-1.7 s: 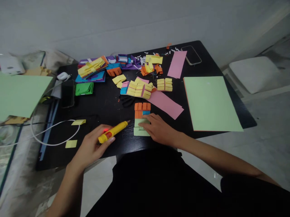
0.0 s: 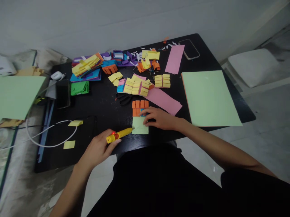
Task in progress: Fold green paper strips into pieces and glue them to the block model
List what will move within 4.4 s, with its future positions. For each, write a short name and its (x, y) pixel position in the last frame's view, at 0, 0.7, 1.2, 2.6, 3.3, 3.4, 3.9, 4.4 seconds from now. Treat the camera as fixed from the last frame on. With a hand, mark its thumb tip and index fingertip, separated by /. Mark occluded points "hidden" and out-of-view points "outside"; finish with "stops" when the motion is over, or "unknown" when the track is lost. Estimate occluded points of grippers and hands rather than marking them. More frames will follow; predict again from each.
yellow hot glue gun: (120, 134) (104, 125) (105, 112) stops
small yellow folded paper block piece: (162, 81) (162, 81) (163, 82) (142, 126) (142, 126) (142, 126) (141, 124) (141, 124)
left hand: (119, 138)/(116, 141) (104, 132)/(103, 125) (102, 120)/(103, 110) (138, 120)/(135, 117) (137, 122)/(132, 120) (137, 122)/(132, 119) (136, 121)/(133, 118) (135, 120)/(132, 118)
right hand: (145, 125)/(145, 127) (152, 104)/(150, 103) (161, 90)/(160, 76) (145, 124)/(144, 115) (145, 124)/(144, 117) (145, 123)/(145, 117) (143, 116)/(138, 112) (142, 111)/(138, 113)

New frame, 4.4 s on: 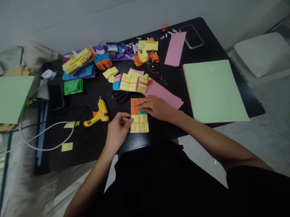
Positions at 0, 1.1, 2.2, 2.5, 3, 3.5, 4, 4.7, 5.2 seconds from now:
orange and blue paper block model: (139, 112) (141, 111) (144, 111) (144, 110) (144, 111) (139, 118) (137, 118) (135, 124) (135, 126)
small yellow folded paper block piece: (140, 123) (143, 124) (144, 121) (145, 121) (143, 122) (131, 123) (129, 124) (127, 126) (128, 127)
left hand: (134, 119)/(130, 117) (138, 126)/(143, 120) (152, 139)/(148, 120) (154, 141)/(147, 120) (155, 141)/(148, 119) (136, 135)/(139, 130) (137, 134)/(139, 123) (146, 138)/(133, 119) (146, 137)/(136, 119)
right hand: (140, 109)/(137, 111) (141, 117)/(137, 111) (145, 112)/(137, 108) (145, 112)/(138, 109) (146, 112)/(138, 110) (147, 120)/(143, 120) (144, 123)/(134, 115) (137, 135)/(136, 114) (138, 134)/(135, 115)

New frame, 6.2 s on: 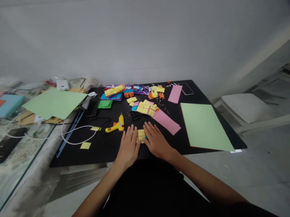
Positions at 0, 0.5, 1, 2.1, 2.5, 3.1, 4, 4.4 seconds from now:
orange and blue paper block model: (145, 136) (146, 137) (146, 136) (142, 141) (133, 136) (138, 136) (141, 134) (141, 133)
small yellow folded paper block piece: (140, 136) hidden hidden (136, 152) (133, 145) (139, 146) (143, 147) hidden
yellow, pink and blue paper block panel: (145, 108) (145, 108) (145, 108) (146, 104) (155, 134) (152, 137) (151, 136) (150, 136)
left hand: (139, 140)/(138, 127) (147, 146)/(145, 130) (150, 146)/(145, 130) (142, 135)/(140, 130) (131, 130)/(127, 125) (139, 138)/(135, 130) (145, 140)/(143, 127) (145, 139)/(142, 127)
right hand: (143, 138)/(143, 126) (145, 138)/(143, 127) (144, 138)/(143, 127) (145, 108)/(147, 104) (154, 131)/(155, 122) (149, 141)/(147, 128) (144, 140)/(146, 126) (143, 139)/(145, 127)

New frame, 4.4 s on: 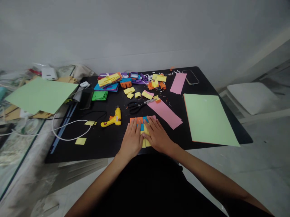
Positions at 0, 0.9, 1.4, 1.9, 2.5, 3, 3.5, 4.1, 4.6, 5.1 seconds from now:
left hand: (144, 134)/(141, 121) (142, 133)/(141, 121) (139, 131)/(139, 119) (124, 132)/(119, 142) (126, 131)/(121, 139) stops
right hand: (142, 134)/(144, 121) (141, 135)/(143, 120) (157, 122)/(155, 110) (192, 111)/(202, 107) (191, 111)/(199, 107) (189, 110)/(193, 112) (190, 110)/(188, 108) (186, 110)/(186, 109) (186, 109)/(185, 108) (192, 107)/(191, 101)

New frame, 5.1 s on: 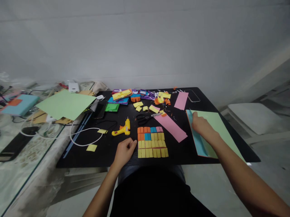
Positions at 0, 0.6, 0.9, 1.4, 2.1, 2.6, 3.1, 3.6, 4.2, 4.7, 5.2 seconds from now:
light green paper sheet: (214, 134) (214, 134) (214, 134) (211, 133) (209, 134) (210, 133) (204, 128) (163, 96) (153, 92) (152, 96) (152, 106)
left hand: (136, 141)/(131, 149) (136, 141)/(131, 149) (136, 141)/(131, 149) (136, 141)/(131, 149) (136, 141)/(131, 149) (136, 140)/(131, 149) (136, 141)/(131, 149) (125, 122)/(137, 118) (140, 96)/(138, 90) (127, 90)/(134, 91) (151, 104)/(150, 97)
right hand: (196, 122)/(194, 117) (197, 124)/(194, 124) (197, 123)/(194, 121) (194, 124)/(193, 122) (187, 126)/(192, 125) (189, 126)/(192, 126) (199, 117)/(199, 121) (191, 97)/(192, 100) (168, 92)/(170, 91) (172, 82)/(170, 82) (152, 98)/(151, 90)

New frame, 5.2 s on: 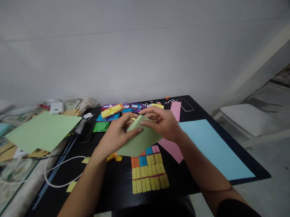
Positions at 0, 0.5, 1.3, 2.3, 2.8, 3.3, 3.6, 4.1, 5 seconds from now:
light green paper sheet: (140, 137) (132, 124) (133, 125) (135, 128) (133, 128) (134, 128) (135, 129) (146, 161) (148, 171)
left hand: (141, 128)/(140, 119) (121, 114)/(117, 110) (124, 115)/(116, 109) (115, 110)/(114, 111) (109, 107)/(107, 109) (113, 108)/(113, 110) (116, 111)/(114, 113) (139, 138)/(135, 144) (125, 153)/(124, 148)
right hand: (141, 123)/(139, 113) (147, 112)/(151, 116) (151, 109)/(151, 117) (151, 110)/(152, 117) (151, 110)/(152, 116) (152, 107)/(154, 114) (154, 106)/(155, 112) (148, 125)/(153, 129) (152, 149)/(154, 148)

